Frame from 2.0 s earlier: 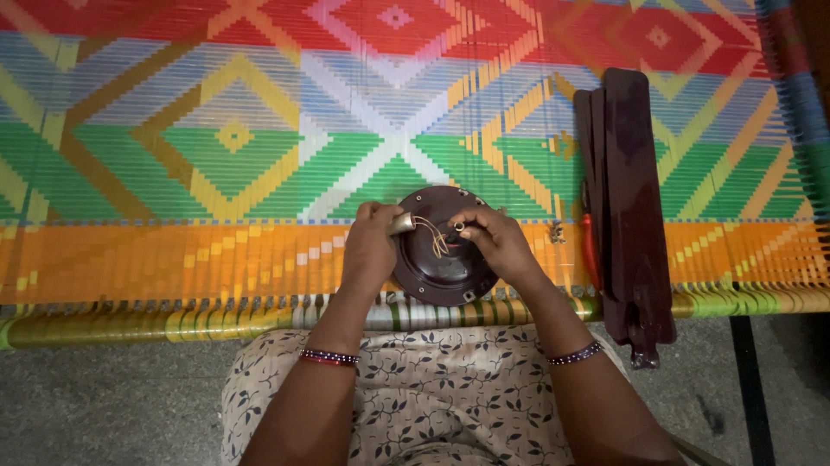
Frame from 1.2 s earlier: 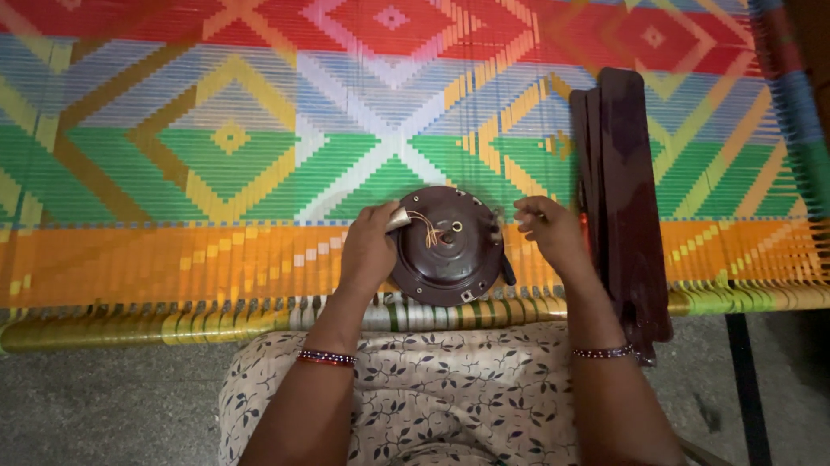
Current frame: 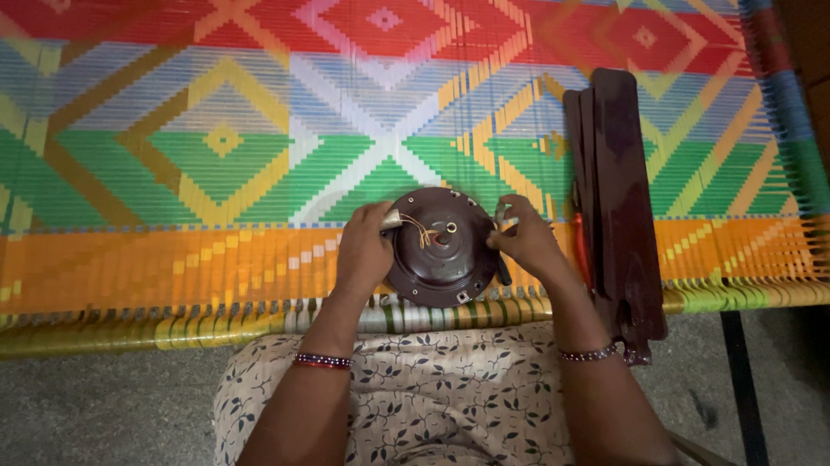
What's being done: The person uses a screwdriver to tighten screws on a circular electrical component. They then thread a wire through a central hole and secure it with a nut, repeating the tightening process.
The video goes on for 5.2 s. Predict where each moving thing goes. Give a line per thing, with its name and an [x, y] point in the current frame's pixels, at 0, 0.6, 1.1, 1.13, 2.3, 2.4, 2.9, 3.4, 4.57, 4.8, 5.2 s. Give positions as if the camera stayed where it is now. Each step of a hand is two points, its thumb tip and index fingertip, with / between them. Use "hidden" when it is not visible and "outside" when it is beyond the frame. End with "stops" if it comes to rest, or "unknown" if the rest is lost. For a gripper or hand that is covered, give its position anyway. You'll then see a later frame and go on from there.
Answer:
small dark terminal connector block: [504, 221] [468, 224] [449, 225] [449, 225] [447, 238] [449, 238] [455, 232] stops
left hand: [380, 238]/[387, 200] [392, 214]/[397, 190] [426, 231]/[431, 202] [427, 231]/[432, 203] [430, 234]/[427, 222] [430, 236]/[428, 223] [433, 236]/[428, 225] [430, 233]/[424, 221] [444, 245]/[435, 233] [444, 245]/[435, 234] [439, 242]/[433, 226]
right hand: [489, 238]/[501, 201] [469, 245]/[486, 187] [451, 253]/[458, 193] [451, 254]/[457, 194] [453, 247]/[448, 217] [454, 245]/[451, 219] [459, 242]/[451, 217] [458, 244]/[453, 219] [463, 233]/[452, 212] [465, 231]/[450, 214] [468, 233]/[459, 218]

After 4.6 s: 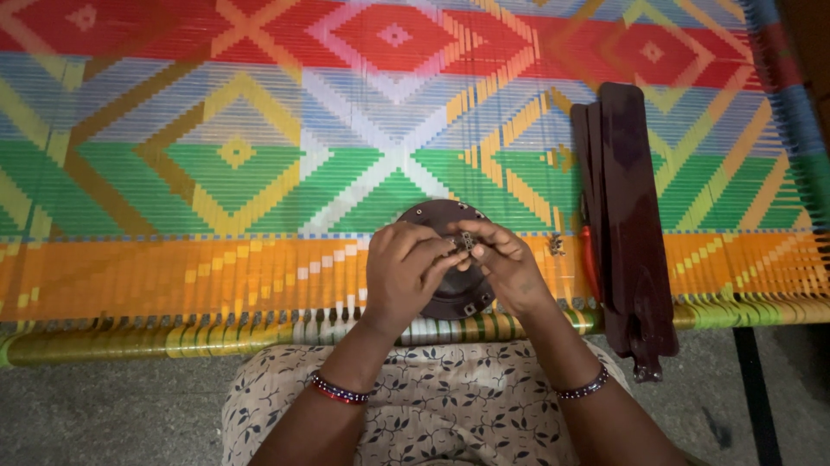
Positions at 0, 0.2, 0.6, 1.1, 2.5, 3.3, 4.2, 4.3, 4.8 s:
small dark terminal connector block: [466, 242] [465, 244] [468, 245] [507, 237] [488, 251] stops
left hand: [456, 258]/[448, 246] [456, 258]/[448, 247] [451, 254]/[446, 239] [446, 250]/[446, 238] [453, 259]/[456, 254] [464, 265]/[463, 261] stops
right hand: [474, 246]/[464, 225] [476, 244]/[462, 227] [479, 245]/[470, 231] [518, 240]/[520, 227] [495, 265]/[495, 253] [488, 267]/[489, 256] [488, 262]/[490, 251] [491, 260]/[493, 249] [485, 264]/[492, 243]

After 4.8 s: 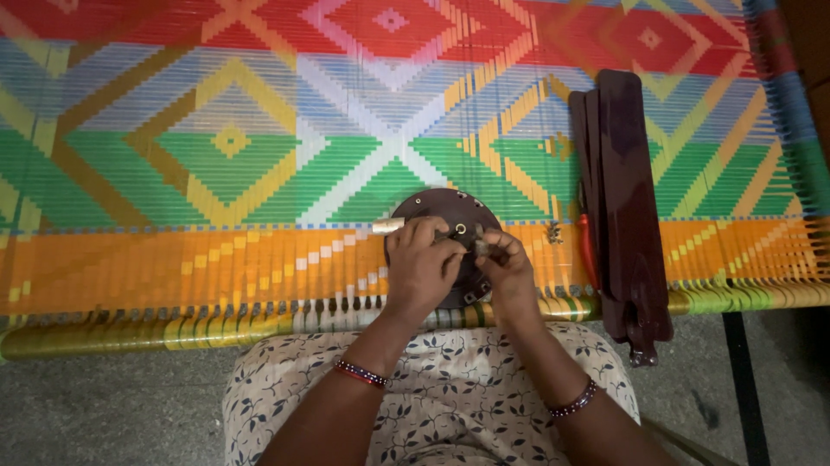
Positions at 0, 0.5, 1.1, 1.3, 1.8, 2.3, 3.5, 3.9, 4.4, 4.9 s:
right hand: [478, 257]/[485, 236] [476, 264]/[484, 247] [474, 260]/[483, 243] [474, 259]/[484, 243] [472, 260]/[479, 243] [469, 262]/[480, 234] [474, 257]/[477, 236] [474, 257]/[477, 236] [482, 251]/[488, 227] [491, 239]/[494, 220]

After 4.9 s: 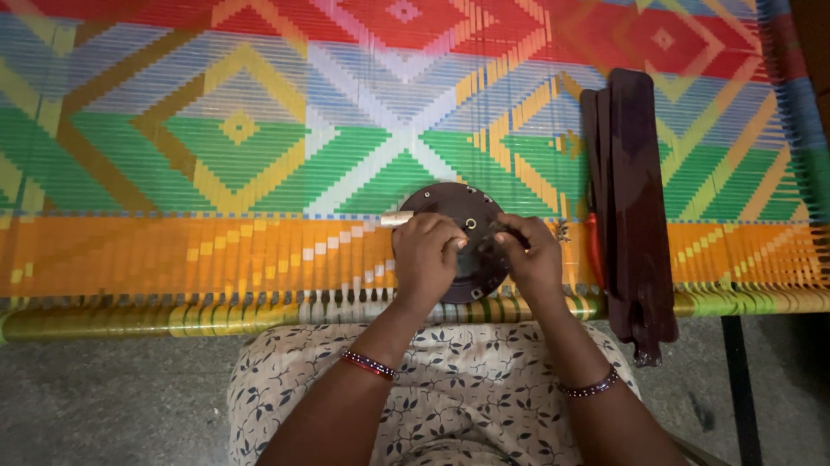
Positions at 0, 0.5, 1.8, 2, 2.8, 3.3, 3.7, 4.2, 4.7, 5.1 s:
small dark terminal connector block: [495, 232] [484, 238] [480, 237] [480, 237] [473, 242] [475, 242] [474, 240] stops
right hand: [498, 235]/[502, 216] [484, 247]/[493, 224] [480, 249]/[485, 223] [481, 249]/[484, 224] [470, 252]/[478, 228] [471, 253]/[478, 228] [472, 251]/[479, 227] [476, 242]/[483, 222] [470, 241]/[481, 223] [466, 243]/[479, 225]

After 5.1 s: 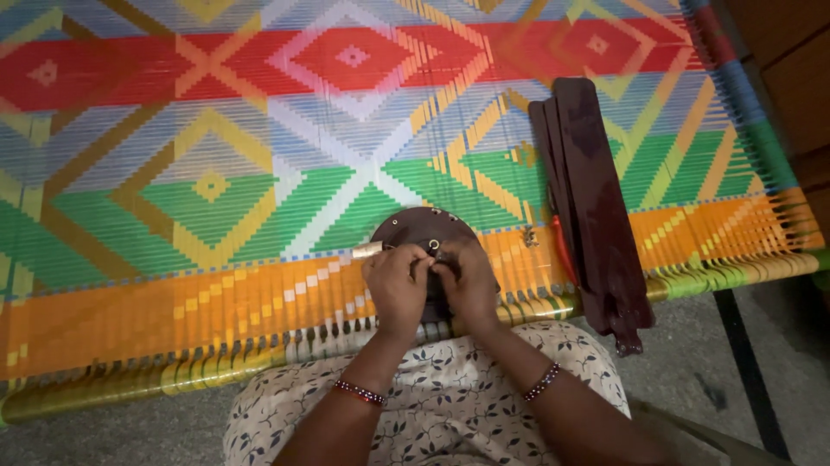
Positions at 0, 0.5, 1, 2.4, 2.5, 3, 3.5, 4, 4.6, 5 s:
silver cylindrical capacitor with wires: [367, 250] [374, 250] [381, 262] hidden hidden [359, 292] stops
black-handled screwdriver: hidden [493, 280] [493, 280] [493, 280] [493, 280] [493, 280] [493, 280] [485, 265] [522, 199] [471, 240]
left hand: [430, 256]/[421, 256] [369, 244]/[367, 223] [380, 259]/[381, 252] [434, 266]/[439, 234] [434, 265]/[438, 236] [438, 267]/[441, 243] stops
right hand: [438, 265]/[447, 246] [436, 263]/[449, 248] [440, 263]/[451, 246] [439, 261]/[444, 242] [439, 262]/[444, 243] [445, 263]/[445, 244] [504, 250]/[502, 237] [482, 257]/[491, 246] [541, 219]/[543, 198] [494, 252]/[501, 234]

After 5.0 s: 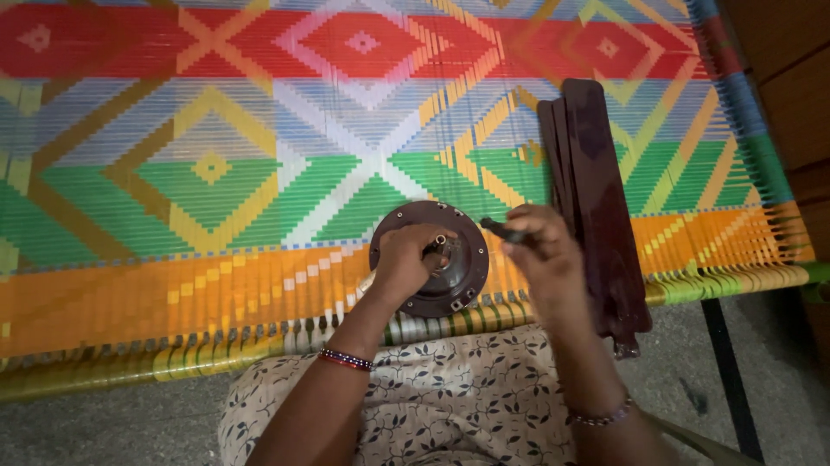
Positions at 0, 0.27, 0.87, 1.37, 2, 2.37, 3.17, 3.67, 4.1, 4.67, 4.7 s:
black-handled screwdriver: [494, 228] [530, 212] [533, 217] [511, 226] [505, 229] [503, 231] [490, 239] [487, 248] stops
right hand: [505, 246]/[513, 227] [549, 216]/[569, 203] [538, 216]/[546, 204] [510, 227]/[524, 210] [503, 234]/[519, 216] [502, 237]/[515, 219] [488, 247]/[523, 216] [485, 257]/[501, 232] [479, 258]/[493, 236] stops

